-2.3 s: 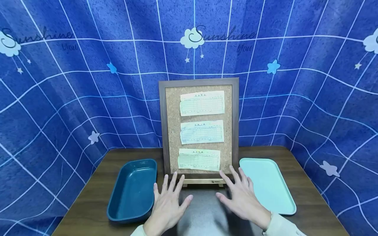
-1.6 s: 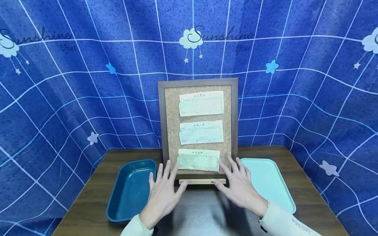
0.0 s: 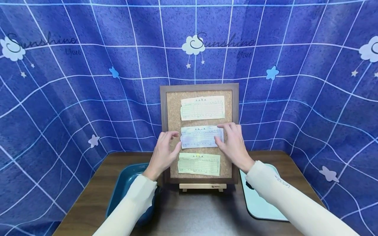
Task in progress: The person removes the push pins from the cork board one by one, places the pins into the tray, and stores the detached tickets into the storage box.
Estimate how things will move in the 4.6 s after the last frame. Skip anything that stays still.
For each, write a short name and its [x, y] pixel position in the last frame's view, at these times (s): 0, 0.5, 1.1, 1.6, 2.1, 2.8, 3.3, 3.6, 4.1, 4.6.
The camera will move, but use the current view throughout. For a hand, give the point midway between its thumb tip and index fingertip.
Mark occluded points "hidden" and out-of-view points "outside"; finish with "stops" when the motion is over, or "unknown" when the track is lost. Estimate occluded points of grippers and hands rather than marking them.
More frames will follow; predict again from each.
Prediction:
pale yellow paper ticket: [203, 108] [203, 108] [203, 108] [203, 108] [203, 108] [199, 110] [200, 110] [197, 108] [185, 109] [168, 109]
small pale push pin: [201, 100] [201, 100] [201, 100] [201, 99] [201, 99] [201, 99] [201, 99] [203, 100] [210, 104] [223, 108]
left hand: [175, 138] [175, 127] [176, 114] [178, 113] [178, 113] [177, 113] [178, 111] [174, 113] [159, 115] [144, 117]
right hand: [213, 131] [210, 116] [199, 100] [197, 98] [197, 99] [198, 98] [198, 101] [200, 102] [207, 105] [220, 108]

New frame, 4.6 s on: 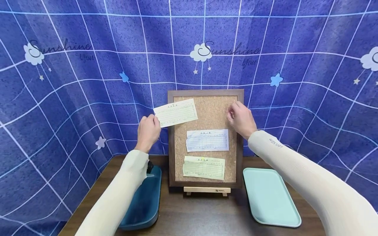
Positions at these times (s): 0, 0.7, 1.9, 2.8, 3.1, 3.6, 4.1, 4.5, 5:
pale yellow paper ticket: [175, 113] [161, 126] [147, 170] [149, 177] [152, 178] [152, 178] [156, 179] [153, 184] [153, 184]
small pale push pin: [229, 112] [241, 124] [248, 145] [253, 167] [255, 174] [257, 189] stops
left hand: [152, 120] [135, 123] [125, 162] [129, 188] [133, 196] [137, 203] [138, 206] [139, 202] [148, 190]
right hand: [226, 113] [238, 124] [244, 146] [250, 169] [251, 176] [253, 189] [253, 191] [251, 186] [249, 174]

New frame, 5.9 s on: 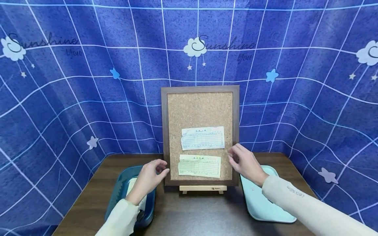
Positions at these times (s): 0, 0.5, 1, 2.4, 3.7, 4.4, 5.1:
white and blue paper ticket: [203, 138] [203, 138] [203, 138] [203, 138] [202, 140] [191, 140] [177, 141]
small pale push pin: [201, 130] [201, 130] [201, 130] [201, 130] [203, 131] [213, 136] [229, 145]
left hand: [164, 167] [172, 160] [176, 151] [178, 140] [177, 141] [166, 141] [151, 144]
right hand: [225, 156] [217, 147] [207, 136] [196, 132] [199, 133] [209, 139] [227, 147]

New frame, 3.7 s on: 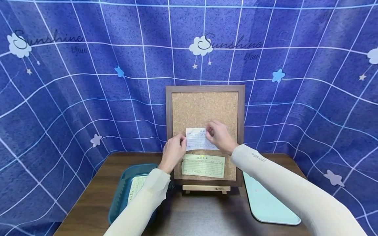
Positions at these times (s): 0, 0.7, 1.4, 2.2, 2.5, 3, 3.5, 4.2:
white and blue paper ticket: [206, 140] [196, 141] [184, 142] [159, 155] [150, 166] [138, 177] [139, 192] [148, 192]
small pale push pin: [207, 131] [217, 136] [235, 145] [247, 157] [249, 161] [252, 168] [258, 175] [263, 191]
left hand: [182, 140] [170, 140] [155, 143] [128, 153] [118, 160] [109, 170] [111, 184] [121, 202]
right hand: [203, 132] [214, 139] [232, 147] [244, 158] [245, 161] [248, 168] [254, 176] [260, 189]

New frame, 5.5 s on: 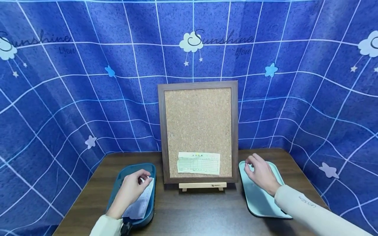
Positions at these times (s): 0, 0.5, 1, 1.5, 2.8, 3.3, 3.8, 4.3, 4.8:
pale green paper ticket: [198, 163] [198, 163] [198, 163] [198, 163] [197, 165] [197, 165] [197, 165] [196, 166] [191, 166]
small yellow push pin: [197, 155] [197, 155] [197, 155] [197, 155] [196, 155] [196, 155] [196, 155] [198, 158] [209, 161]
left hand: [147, 178] [158, 172] [168, 169] [174, 165] [177, 162] [177, 162] [176, 161] [175, 162] [167, 162]
right hand: [243, 165] [231, 162] [210, 159] [195, 155] [192, 155] [192, 157] [192, 157] [195, 160] [206, 162]

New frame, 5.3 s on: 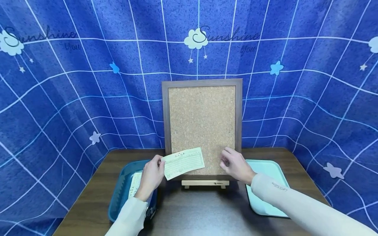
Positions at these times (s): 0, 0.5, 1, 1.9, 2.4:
pale green paper ticket: [184, 163] [173, 164] [155, 173] [132, 186] [136, 188]
small yellow push pin: [222, 161] [226, 167] [240, 173] [259, 176] [260, 180]
left hand: [160, 160] [148, 164] [130, 174] [117, 196] [124, 197]
right hand: [219, 161] [223, 168] [237, 174] [256, 176] [257, 179]

